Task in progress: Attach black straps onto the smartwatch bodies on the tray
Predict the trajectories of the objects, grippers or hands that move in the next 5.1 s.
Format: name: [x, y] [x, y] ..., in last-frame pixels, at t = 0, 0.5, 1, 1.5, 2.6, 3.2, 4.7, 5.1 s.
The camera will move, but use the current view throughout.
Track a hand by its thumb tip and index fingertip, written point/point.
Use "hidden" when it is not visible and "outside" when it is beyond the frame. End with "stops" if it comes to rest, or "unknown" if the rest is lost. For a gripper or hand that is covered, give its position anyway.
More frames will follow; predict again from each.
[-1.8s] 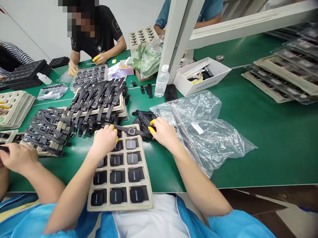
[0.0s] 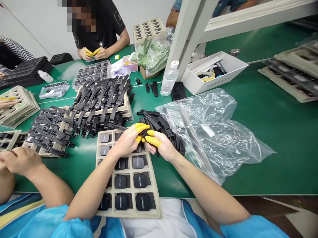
black smartwatch: [143, 133] [145, 129] [144, 132] [140, 132] [143, 138] [144, 138] [119, 137] [119, 135]
black watch straps: [155, 145] [157, 145] [160, 148] [160, 147] [156, 146] [156, 144] [132, 138] [132, 138]
left hand: [139, 134]/[150, 127] [140, 134]/[149, 124] [141, 136]/[146, 128] [144, 134]/[144, 127] [142, 138]/[151, 128] [149, 139]/[153, 129] [111, 131]/[111, 130] [104, 140]/[105, 137]
right hand: [145, 135]/[147, 141] [147, 130]/[147, 135] [147, 131]/[150, 137] [151, 129]/[150, 137] [147, 139]/[152, 145] [146, 136]/[156, 143] [139, 138]/[140, 135] [157, 128]/[158, 126]

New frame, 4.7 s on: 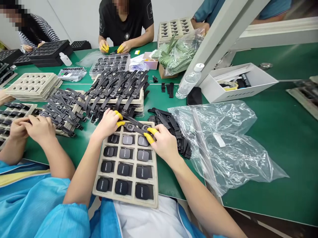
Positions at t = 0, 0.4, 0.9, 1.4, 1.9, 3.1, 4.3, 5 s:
black smartwatch: hidden hidden hidden [125, 125] [154, 130] [153, 129] [151, 124] [154, 129]
black watch straps: hidden hidden [187, 119] [171, 130] [161, 143] [163, 143] [162, 134] [162, 141]
left hand: [121, 121]/[121, 120] [113, 128]/[114, 126] [116, 127]/[117, 126] [128, 126]/[129, 121] [148, 132]/[163, 125] [150, 132]/[158, 126] [149, 126]/[155, 118] [148, 131]/[162, 123]
right hand: [149, 132]/[149, 130] [167, 127]/[168, 125] [186, 120]/[190, 118] [167, 128]/[166, 123] [157, 134]/[155, 137] [158, 129]/[159, 135] [156, 129]/[156, 132] [154, 131]/[156, 136]

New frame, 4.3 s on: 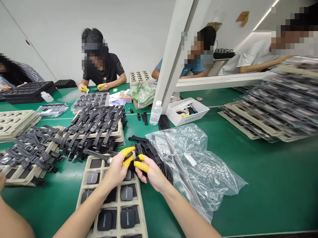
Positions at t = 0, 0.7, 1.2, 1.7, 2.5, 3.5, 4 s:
black smartwatch: [131, 156] [134, 161] [135, 162] [135, 162] [135, 164] [97, 165] [96, 162]
black watch straps: [142, 165] [144, 174] [144, 174] [144, 175] [143, 173] [109, 166] [109, 166]
left hand: [130, 159]/[134, 150] [130, 164]/[140, 154] [131, 165]/[141, 156] [130, 165]/[141, 155] [134, 169]/[140, 159] [83, 162]/[90, 162] [84, 159]/[86, 158]
right hand: [135, 162]/[136, 164] [134, 165]/[137, 169] [135, 165]/[138, 170] [135, 164]/[138, 170] [135, 163]/[139, 168] [117, 169]/[117, 169] [126, 155]/[128, 151]

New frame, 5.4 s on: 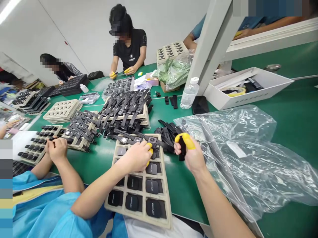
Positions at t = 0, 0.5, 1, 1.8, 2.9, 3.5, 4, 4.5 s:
black smartwatch: hidden hidden [156, 132] [163, 141] [163, 143] [157, 139] [131, 124] [166, 145]
black watch straps: [182, 148] [179, 149] [173, 147] [170, 153] [172, 152] [172, 158] [153, 145] [174, 157]
left hand: [148, 158]/[147, 156] [147, 159]/[147, 159] [157, 136]/[157, 132] [155, 143]/[171, 137] [160, 147]/[168, 139] [164, 142]/[162, 137] [137, 123]/[136, 122] [162, 147]/[173, 139]
right hand: [181, 134]/[176, 141] [175, 136]/[175, 144] [171, 137]/[169, 141] [164, 144]/[163, 148] [165, 142]/[168, 148] [168, 141]/[165, 149] unknown

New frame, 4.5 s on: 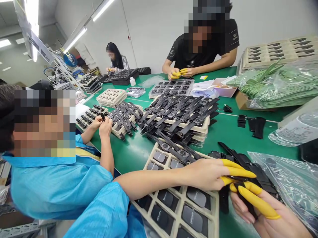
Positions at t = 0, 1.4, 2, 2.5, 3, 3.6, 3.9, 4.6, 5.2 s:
black smartwatch: [238, 180] [250, 179] [204, 172] stops
black smartwatch: hidden hidden hidden hidden hidden [217, 153] [228, 164] [234, 173] [234, 175]
black watch straps: [248, 204] [268, 204] [221, 185] [226, 195] [226, 195] [226, 195] hidden hidden hidden
black watch straps: hidden hidden hidden hidden hidden outside [256, 198] [258, 204] [259, 210]
left hand: [226, 177]/[254, 177] [244, 184]/[274, 178] [189, 156]/[192, 159] [181, 161]/[180, 161] [176, 161]/[177, 161] [221, 159]/[218, 154] [226, 166]/[240, 165] [218, 172]/[249, 173] [215, 173]/[247, 173]
right hand: [242, 186]/[240, 195] [268, 185]/[252, 186] [237, 196]/[228, 190] [262, 178]/[258, 174] [253, 164]/[249, 162] outside [252, 177]/[240, 181] [255, 180]/[240, 188] [247, 184]/[241, 193]

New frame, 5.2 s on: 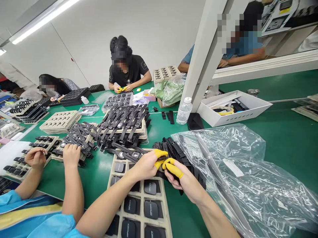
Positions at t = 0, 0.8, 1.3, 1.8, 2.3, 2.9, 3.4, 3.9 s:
black smartwatch: [162, 159] [164, 160] [165, 162] [165, 163] [163, 158] [139, 138] [165, 158] [166, 157]
black watch straps: [175, 177] [175, 174] [175, 175] [174, 173] [177, 172] [155, 157] [170, 176] [173, 169]
left hand: [156, 162]/[168, 154] [157, 162]/[169, 155] [163, 168]/[169, 159] [162, 167]/[168, 160] [167, 164]/[168, 154] [148, 137]/[144, 136] [158, 158]/[172, 152] [163, 161]/[174, 152]
right hand: [165, 163]/[168, 170] [165, 163]/[165, 164] [164, 163]/[167, 167] [164, 162]/[167, 166] [171, 157]/[169, 165] [167, 158]/[170, 164] [165, 161]/[166, 164] [168, 157]/[169, 161]

